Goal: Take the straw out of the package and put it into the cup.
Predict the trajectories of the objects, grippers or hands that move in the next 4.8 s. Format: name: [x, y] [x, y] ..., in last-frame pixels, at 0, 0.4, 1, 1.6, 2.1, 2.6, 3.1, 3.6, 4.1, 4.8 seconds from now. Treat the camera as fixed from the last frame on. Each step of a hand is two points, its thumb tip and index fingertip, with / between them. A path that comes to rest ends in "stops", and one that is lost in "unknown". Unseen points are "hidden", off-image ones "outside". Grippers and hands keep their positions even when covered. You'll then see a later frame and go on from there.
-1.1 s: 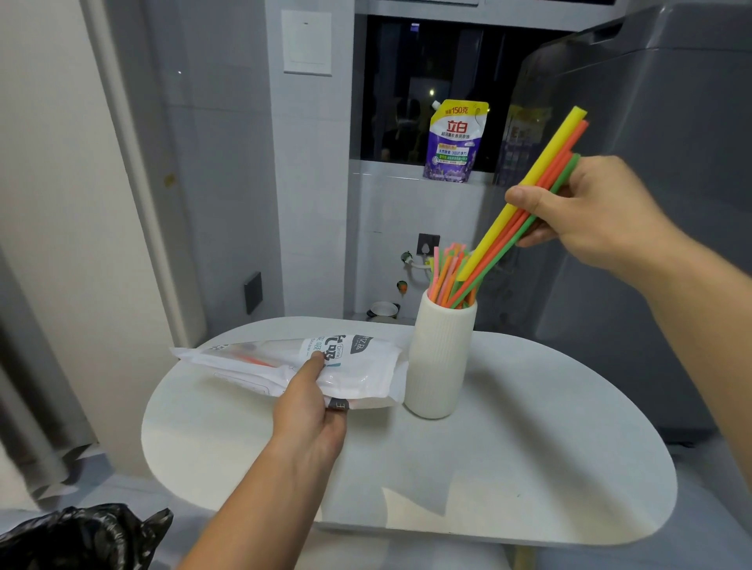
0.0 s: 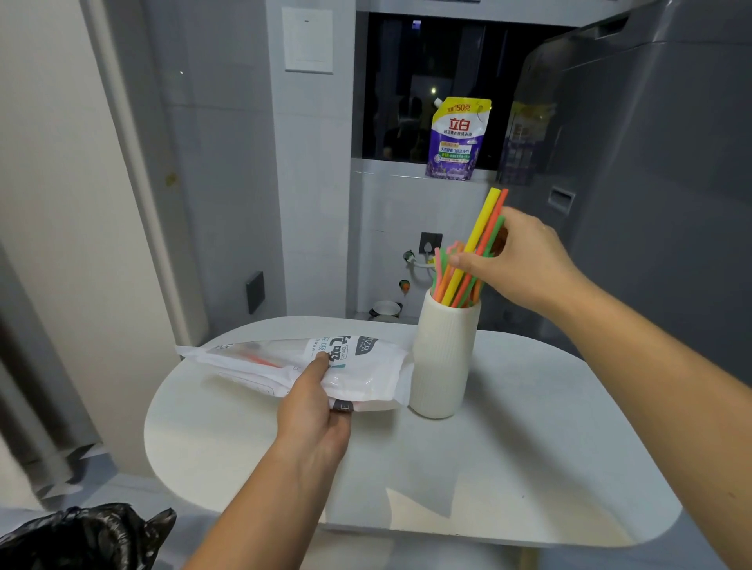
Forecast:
white plastic straw package: [303, 367] [304, 367] [304, 359] [319, 305] [297, 285] [275, 351] [270, 360] [287, 363] stops
bunch of colorful straws: [476, 247] [462, 268] [456, 281] hidden hidden hidden hidden hidden hidden hidden
single red straw: [259, 361] [260, 360] [262, 345] [295, 273] [413, 440] [428, 356] [565, 252] [576, 212] [579, 202] [553, 202]
left hand: [334, 356]/[331, 349] [337, 354]/[330, 349] [338, 343]/[337, 336] [378, 334]/[372, 314] [358, 319]/[344, 300] [316, 334]/[318, 329] [314, 341]/[312, 339] [329, 346]/[324, 342] stops
right hand: [447, 252]/[472, 233] [455, 227]/[460, 208] [458, 243]/[471, 210] [454, 390]/[403, 373] [427, 395]/[401, 412] [459, 346]/[451, 350] [650, 192]/[649, 213] [637, 127]/[647, 142] [636, 114]/[637, 128] [595, 124]/[605, 137]

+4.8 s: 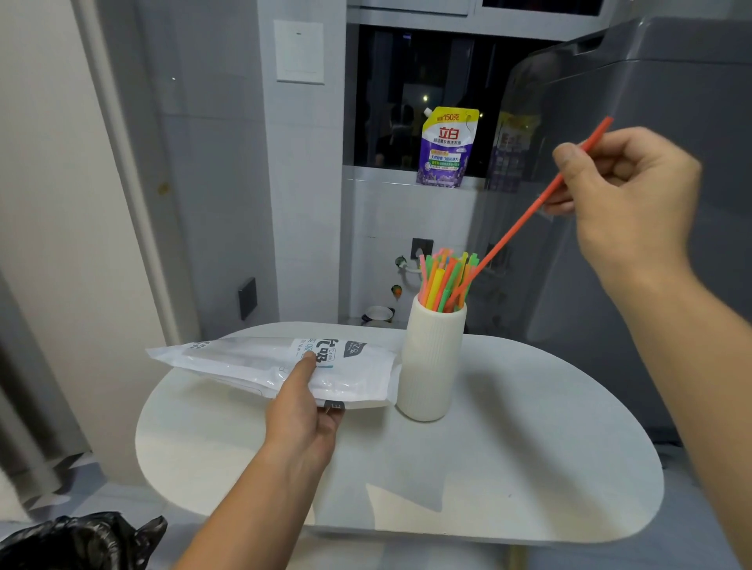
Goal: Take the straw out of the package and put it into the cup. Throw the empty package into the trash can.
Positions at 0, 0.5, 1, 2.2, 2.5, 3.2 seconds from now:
white plastic straw package: [282, 368] [283, 368] [283, 369] [295, 355] [304, 366] outside
single red straw: [529, 213] [521, 213] [510, 212] hidden hidden hidden
left hand: [322, 354]/[314, 348] [322, 354]/[315, 348] [322, 353]/[316, 346] [334, 345]/[339, 338] [333, 359]/[352, 351] outside
right hand: [565, 141]/[574, 153] [550, 137]/[557, 146] [533, 147]/[529, 147] [434, 314]/[437, 347] [395, 373]/[379, 387] [124, 562]/[152, 549]

